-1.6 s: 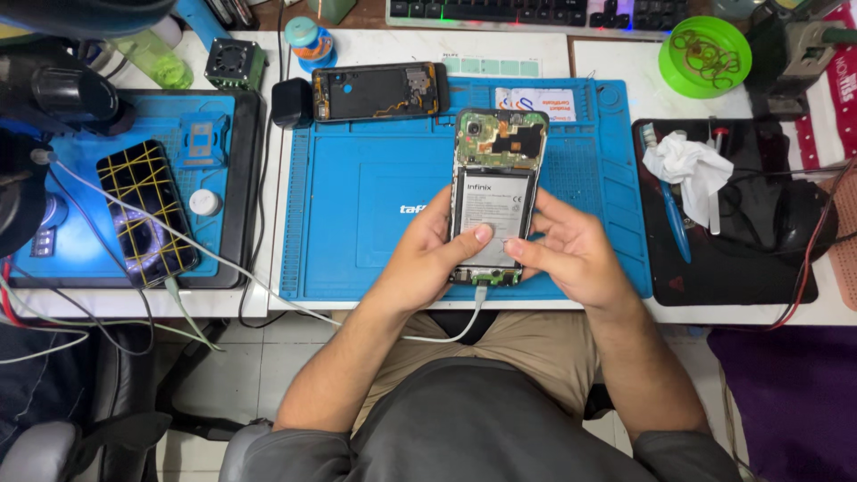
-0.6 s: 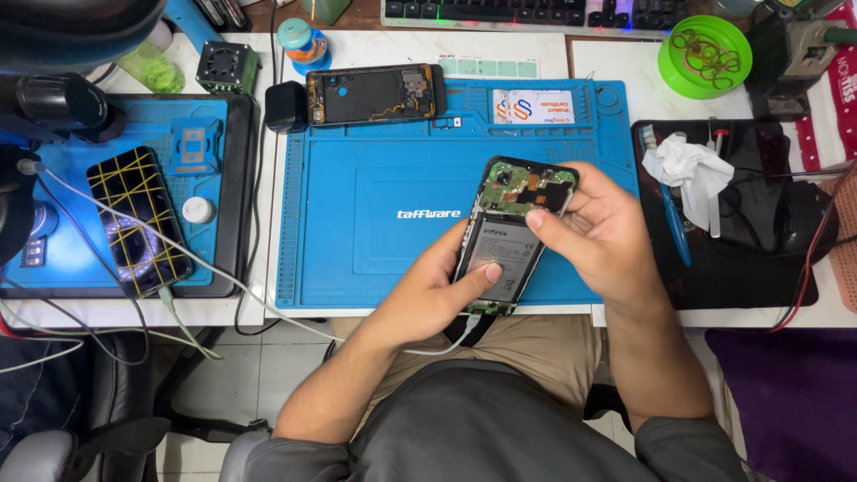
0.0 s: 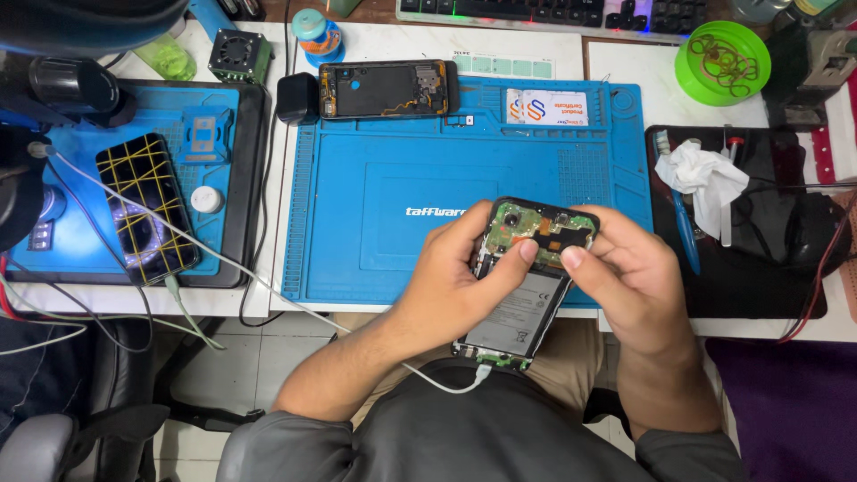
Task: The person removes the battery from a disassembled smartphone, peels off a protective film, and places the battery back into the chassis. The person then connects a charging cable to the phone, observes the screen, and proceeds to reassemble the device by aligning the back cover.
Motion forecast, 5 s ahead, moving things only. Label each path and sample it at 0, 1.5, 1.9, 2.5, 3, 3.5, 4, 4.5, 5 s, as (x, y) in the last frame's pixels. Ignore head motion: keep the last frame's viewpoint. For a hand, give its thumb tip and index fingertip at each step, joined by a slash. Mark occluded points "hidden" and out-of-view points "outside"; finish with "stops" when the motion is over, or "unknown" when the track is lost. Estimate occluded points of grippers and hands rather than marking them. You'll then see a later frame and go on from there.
opened smartphone with exposed battery: (525, 283) (488, 220) (471, 224) (498, 203) (522, 255) (525, 258) stops
white cotton swab: hidden hidden hidden hidden (606, 176) (580, 191) (575, 195) (567, 198) (566, 198)
left hand: (532, 250)/(523, 237) (478, 257)/(478, 231) (461, 260)/(462, 223) (451, 150)/(532, 161) (494, 211)/(553, 174) (500, 212)/(557, 185) (501, 216)/(556, 184) (501, 214)/(557, 188) (498, 215)/(556, 192)

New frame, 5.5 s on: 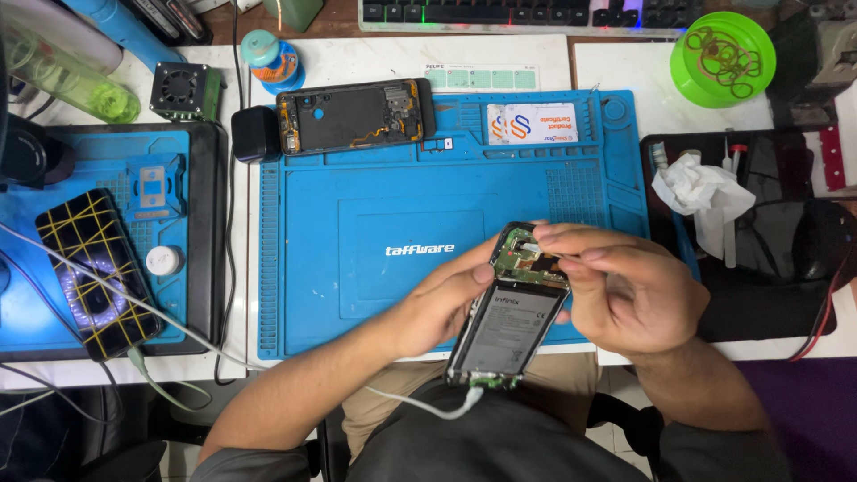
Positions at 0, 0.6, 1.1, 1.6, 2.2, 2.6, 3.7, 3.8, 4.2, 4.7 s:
opened smartphone with exposed battery: (513, 311) (493, 313) (491, 313) stops
white cotton swab: (549, 253) (525, 258) (523, 257) (520, 254) (530, 248) (514, 251) (521, 248) stops
left hand: (491, 262)/(537, 230) (490, 254)/(504, 269) (489, 253)/(505, 266) (488, 250)/(497, 271) (487, 250)/(498, 270) (485, 248)/(497, 271) (486, 248)/(495, 274) (486, 249)/(495, 275) (486, 248)/(491, 275) (484, 248)/(503, 264)
right hand: (564, 255)/(589, 245) (539, 258)/(564, 246) (533, 257)/(557, 247) (531, 246)/(540, 244) (546, 249)/(561, 236) (525, 241)/(532, 244) (540, 248)/(558, 233) (544, 248)/(560, 233) (522, 244)/(539, 238) (532, 238)/(548, 232)

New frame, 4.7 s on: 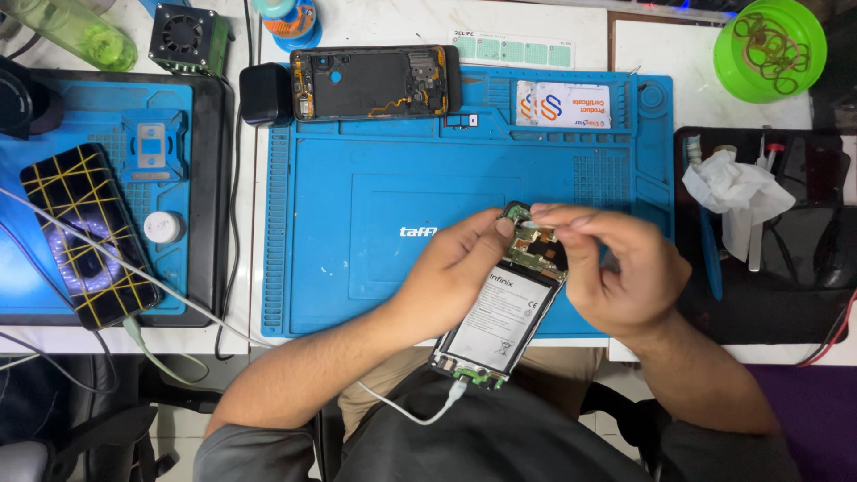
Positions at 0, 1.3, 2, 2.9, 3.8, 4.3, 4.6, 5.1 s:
opened smartphone with exposed battery: (503, 297) (526, 290) (521, 292) (521, 292) (514, 301) (510, 302) (502, 305) (503, 305)
white cotton swab: (546, 228) (563, 256) (543, 252) (557, 243) (555, 244) (543, 244) stops
left hand: (507, 229)/(525, 247) (509, 259)/(539, 214) (510, 255)/(543, 225) (507, 261)/(539, 221) (511, 239)/(533, 236) (511, 240)/(520, 240) stops
right hand: (564, 224)/(584, 219) (578, 251)/(597, 242) (559, 246)/(574, 241) (576, 241)/(590, 234) (582, 239)/(594, 232) (564, 238)/(573, 239) (570, 227)/(568, 240) (561, 229)/(568, 232)

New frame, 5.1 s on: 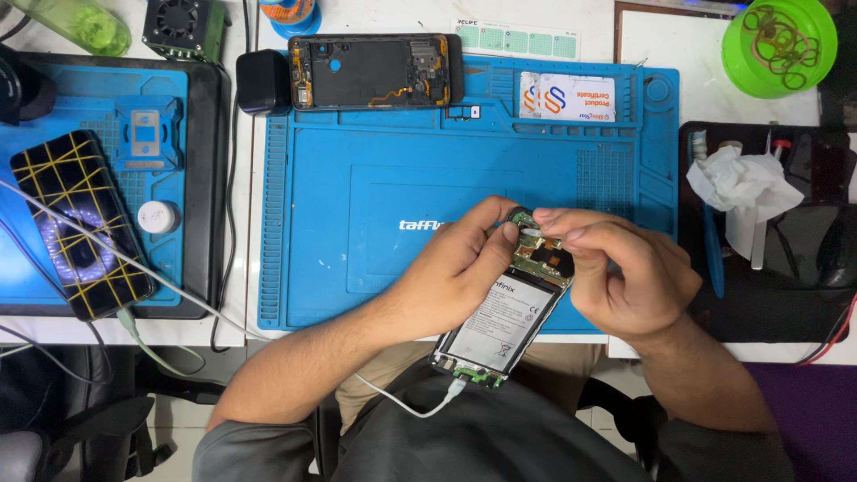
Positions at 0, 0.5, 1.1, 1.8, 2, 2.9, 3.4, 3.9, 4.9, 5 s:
opened smartphone with exposed battery: (506, 300) (505, 302) (505, 301) (510, 302) (515, 280) (489, 257) (485, 246) (482, 227) (552, 204) (552, 203)
white cotton swab: (546, 236) (555, 237) (545, 240) (576, 236) (616, 209) hidden hidden hidden hidden hidden
left hand: (515, 231)/(529, 229) (515, 233)/(528, 230) (514, 232)/(528, 231) (512, 231)/(527, 229) (499, 207)/(527, 199) (495, 202)/(492, 156) (493, 192)/(488, 144) (485, 169)/(478, 117) (534, 212)/(554, 97) (532, 208)/(547, 96)
right hand: (569, 224)/(577, 227) (579, 231)/(591, 229) (575, 228)/(580, 239) (593, 239)/(608, 227) (654, 225)/(666, 206) outside unknown

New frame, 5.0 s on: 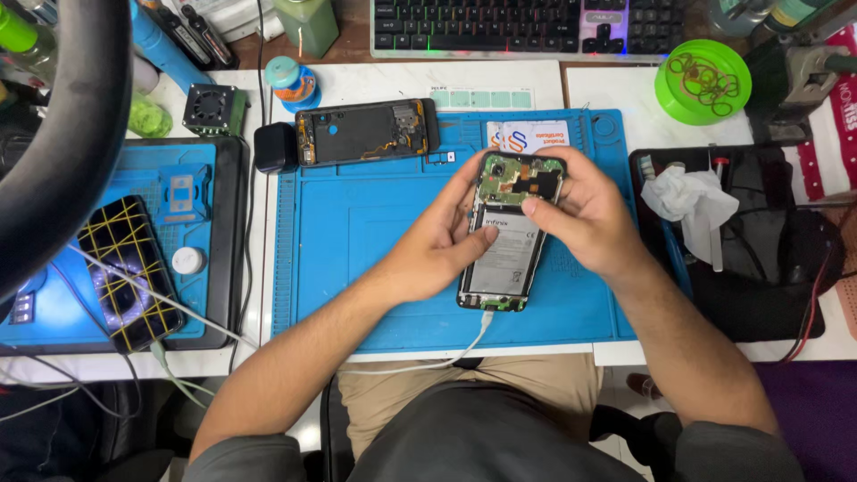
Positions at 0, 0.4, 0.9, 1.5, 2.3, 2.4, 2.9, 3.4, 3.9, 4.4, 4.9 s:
opened smartphone with exposed battery: (510, 232) (503, 232) (502, 238) (496, 227) (512, 182) (500, 170) (482, 143) (482, 145) (489, 150) (490, 152) (480, 155)
left hand: (493, 236)/(490, 150) (487, 237)/(480, 146) (488, 243)/(484, 146) (478, 234)/(467, 135) (486, 222)/(491, 168) (479, 213)/(482, 160) (467, 206)/(454, 132) (465, 240)/(450, 132) (467, 246)/(452, 134) (470, 247)/(453, 138) (449, 268)/(428, 162)
right hand: (531, 206)/(531, 163) (531, 207)/(522, 155) (519, 211)/(516, 168) (547, 211)/(524, 153) (562, 164)/(552, 120) (542, 178)/(542, 124) (499, 228)/(507, 146) (494, 232)/(508, 147) (487, 241)/(516, 146) (484, 242)/(517, 145) (476, 258)/(494, 160)

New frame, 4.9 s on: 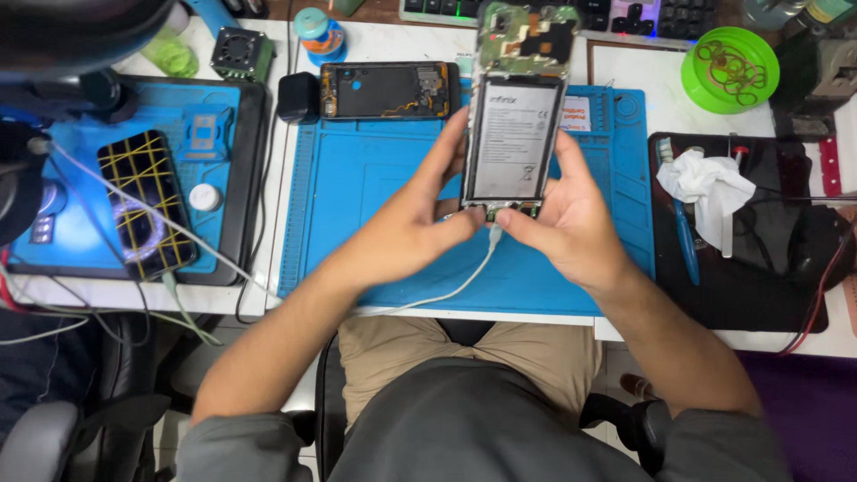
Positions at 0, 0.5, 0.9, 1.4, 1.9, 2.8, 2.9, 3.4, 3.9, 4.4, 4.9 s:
opened smartphone with exposed battery: (518, 110) (588, 137) (583, 156) (577, 157) (524, 179) (415, 226) (408, 226) (406, 225) (402, 227) (396, 207) (388, 215)
white charging cable: (274, 296) (274, 313) (275, 312) (279, 313) (200, 266) stops
black phone inner frame: (384, 91) (384, 91) (384, 91) (384, 91) (384, 91) (384, 91) (384, 87) (389, 77) (580, 52) (602, 200) (568, 220)
left hand: (475, 222)/(464, 114) (499, 264)/(485, 241) (499, 260)/(487, 245) (497, 261)/(488, 250) (462, 257)/(454, 189) (399, 226)/(397, 190) (392, 224)/(392, 189) (391, 221)/(385, 185) (386, 222)/(381, 185) (374, 206)/(384, 160) (356, 240)/(340, 155)
right hand: (503, 214)/(530, 118) (513, 234)/(566, 166) (508, 241)/(555, 188) (505, 246)/(553, 185) (517, 277)/(536, 185) (461, 138)/(462, 52) (441, 131)/(434, 42) (435, 119)/(421, 25) (654, 36)/outside (565, 184)/(562, 160) (541, 261)/(556, 187)

